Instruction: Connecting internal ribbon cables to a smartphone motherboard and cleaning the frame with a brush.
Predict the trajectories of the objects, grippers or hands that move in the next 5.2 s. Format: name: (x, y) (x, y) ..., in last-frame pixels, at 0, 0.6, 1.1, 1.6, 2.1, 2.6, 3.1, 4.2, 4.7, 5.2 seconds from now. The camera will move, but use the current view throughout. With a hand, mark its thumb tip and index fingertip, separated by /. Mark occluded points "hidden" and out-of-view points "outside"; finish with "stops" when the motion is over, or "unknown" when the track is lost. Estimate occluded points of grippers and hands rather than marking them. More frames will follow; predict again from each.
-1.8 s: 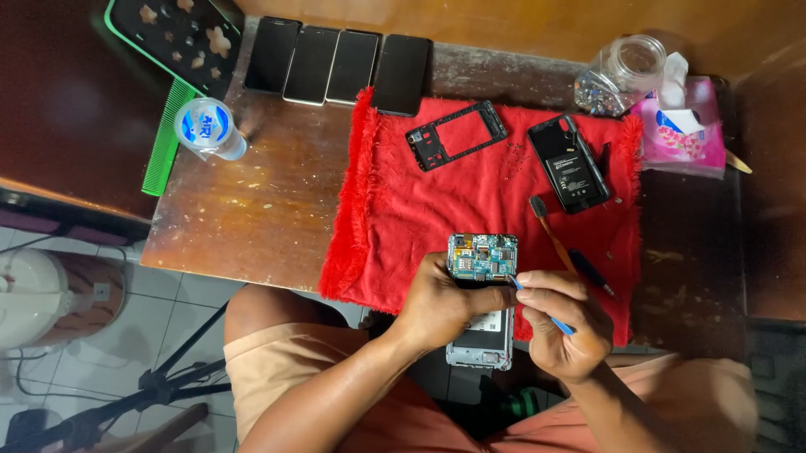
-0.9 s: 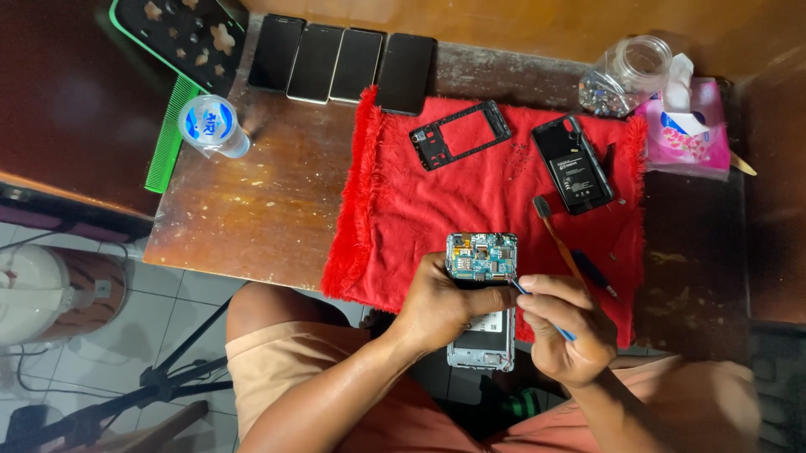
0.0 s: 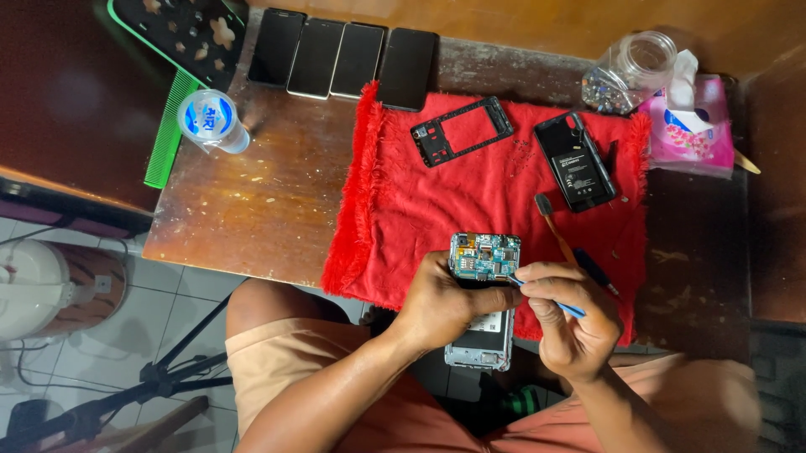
opened smartphone with exposed motherboard: (482, 299) (482, 298) (483, 298) (480, 298) (485, 303) (487, 303) (490, 305) (491, 334) stops
blue plastic pry tool: (548, 297) (552, 294) (557, 288) (555, 289) (550, 281) (548, 282) (555, 275) (573, 283) stops
left hand: (521, 297)/(515, 278) (521, 295)/(518, 276) (520, 296)/(518, 275) (517, 295)/(513, 278) (522, 301)/(519, 281) (518, 316)/(517, 290) (497, 274)/(505, 279) (516, 321)/(518, 319) (518, 331)/(511, 325) (514, 328)/(501, 325)
right hand: (540, 291)/(528, 290) (548, 294)/(535, 292) (554, 288)/(542, 284) (553, 287)/(539, 287) (518, 283)/(527, 292) (521, 274)/(522, 289) (519, 278)/(522, 289) (514, 280)/(516, 272) stops

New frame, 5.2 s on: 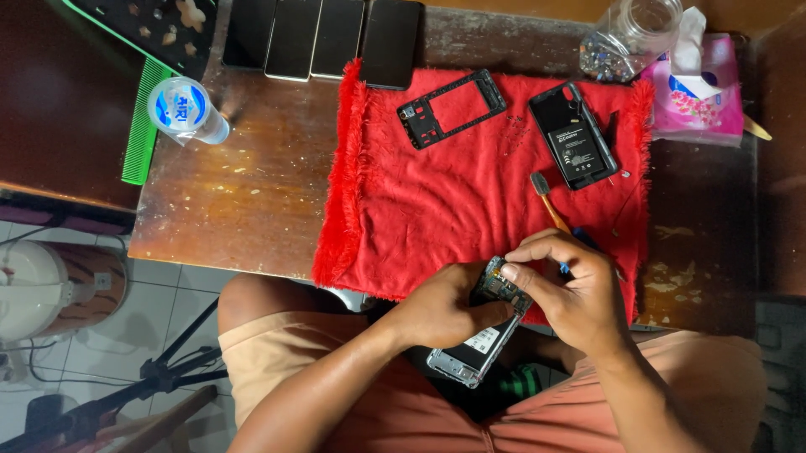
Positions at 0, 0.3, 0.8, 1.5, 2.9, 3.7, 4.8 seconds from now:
opened smartphone with exposed motherboard: (482, 321) (482, 321) (482, 320) (481, 319) (487, 317) (495, 308) (515, 269)
left hand: (509, 315)/(495, 312) (507, 314)/(497, 309) (509, 312)/(497, 308) (511, 310)/(498, 310) (516, 307)/(492, 305) (521, 301)/(504, 292) (448, 221)/(501, 220)
right hand: (501, 264)/(505, 262) (503, 264)/(507, 259) (506, 264)/(508, 257) (502, 265)/(507, 257) (509, 270)/(511, 266) (508, 261)/(506, 256) (514, 264)/(530, 246)

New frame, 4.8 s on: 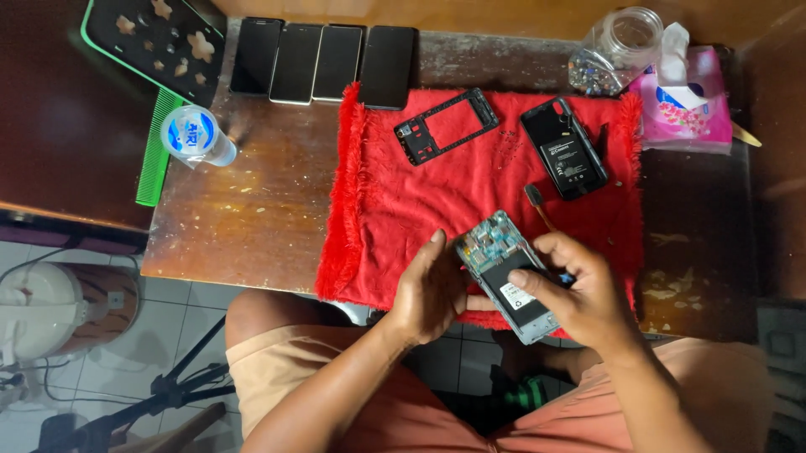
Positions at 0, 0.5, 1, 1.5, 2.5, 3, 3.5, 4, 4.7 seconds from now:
opened smartphone with exposed motherboard: (509, 277) (523, 289) (519, 286) (499, 276) (498, 286) (498, 288) (493, 290) (488, 279) (490, 284)
left hand: (442, 232)/(495, 230) (468, 259)/(490, 256) (480, 261)/(494, 247) (481, 256)/(484, 217) (488, 270)/(488, 227) (489, 272)/(488, 229) (483, 272)/(475, 207) (488, 271)/(481, 211) (490, 280)/(487, 218)
right hand: (507, 272)/(522, 254) (524, 284)/(530, 285) (511, 280)/(528, 276) (494, 270)/(513, 281) (509, 273)/(516, 275) (507, 274)/(513, 280) (506, 273)/(519, 270) (509, 272)/(521, 264) (509, 274)/(521, 273)

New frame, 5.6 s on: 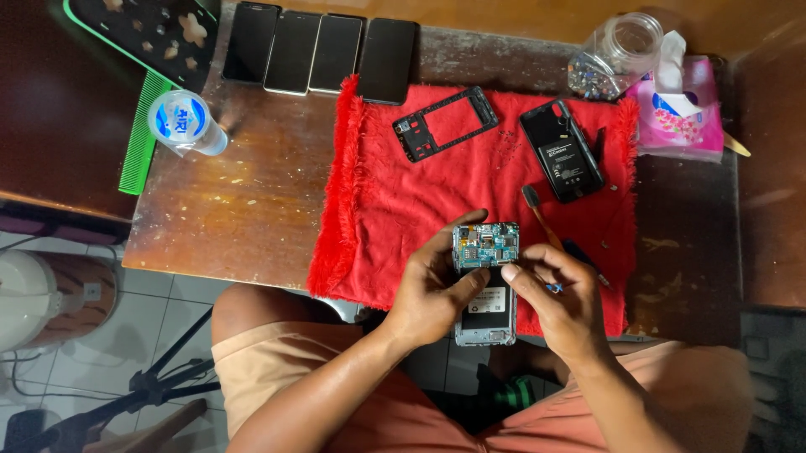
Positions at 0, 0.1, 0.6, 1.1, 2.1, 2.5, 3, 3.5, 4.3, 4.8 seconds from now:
blue plastic pry tool: (553, 287) (552, 284) (549, 284) (550, 279) (554, 257) (560, 255) (547, 264) (543, 269) (531, 284) (529, 285)
left hand: (490, 277)/(485, 215) (489, 275)/(486, 212) (487, 275)/(484, 213) (486, 277)/(484, 214) (489, 274)/(475, 219) (495, 276)/(481, 228) (494, 274)/(477, 213) (493, 275)/(462, 200) (491, 279)/(471, 203) (492, 281)/(469, 202)
right hand: (508, 272)/(518, 269) (508, 270)/(515, 266) (503, 275)/(513, 272) (495, 278)/(507, 274) (550, 252)/(527, 245) (574, 250)/(547, 245) (554, 269)/(539, 260) (556, 272)/(538, 267) (534, 287)/(519, 283) (533, 285)/(517, 284)

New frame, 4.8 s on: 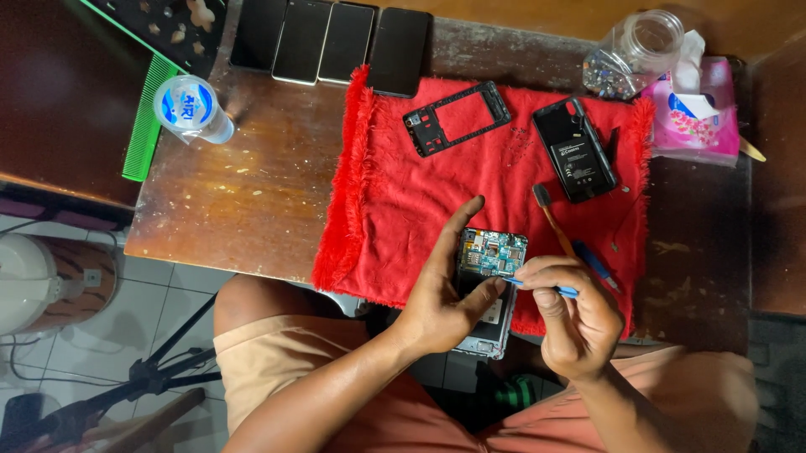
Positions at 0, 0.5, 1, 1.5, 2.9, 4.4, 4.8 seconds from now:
blue plastic pry tool: (542, 286) (541, 284) (537, 285) (560, 275) (549, 282) (540, 265) (543, 265)
right hand: (546, 286)/(529, 285) (545, 284)/(531, 284) (539, 287)/(526, 284) (572, 282)/(555, 273) (512, 282)/(530, 268) (546, 267)/(538, 261) (548, 269)/(539, 263)

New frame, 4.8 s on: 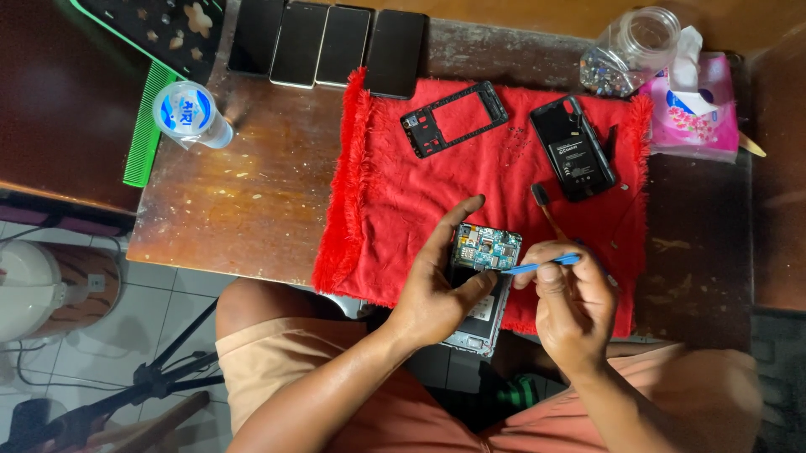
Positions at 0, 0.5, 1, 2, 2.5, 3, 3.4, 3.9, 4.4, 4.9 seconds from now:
right hand: (546, 268)/(537, 262) (543, 265)/(534, 262) (540, 273)/(529, 269) (562, 273)/(547, 264) (545, 272)/(534, 266) (545, 277)/(531, 274) (542, 274)/(528, 272) (539, 272)/(525, 268) (541, 274)/(528, 270) (526, 270)/(513, 274)

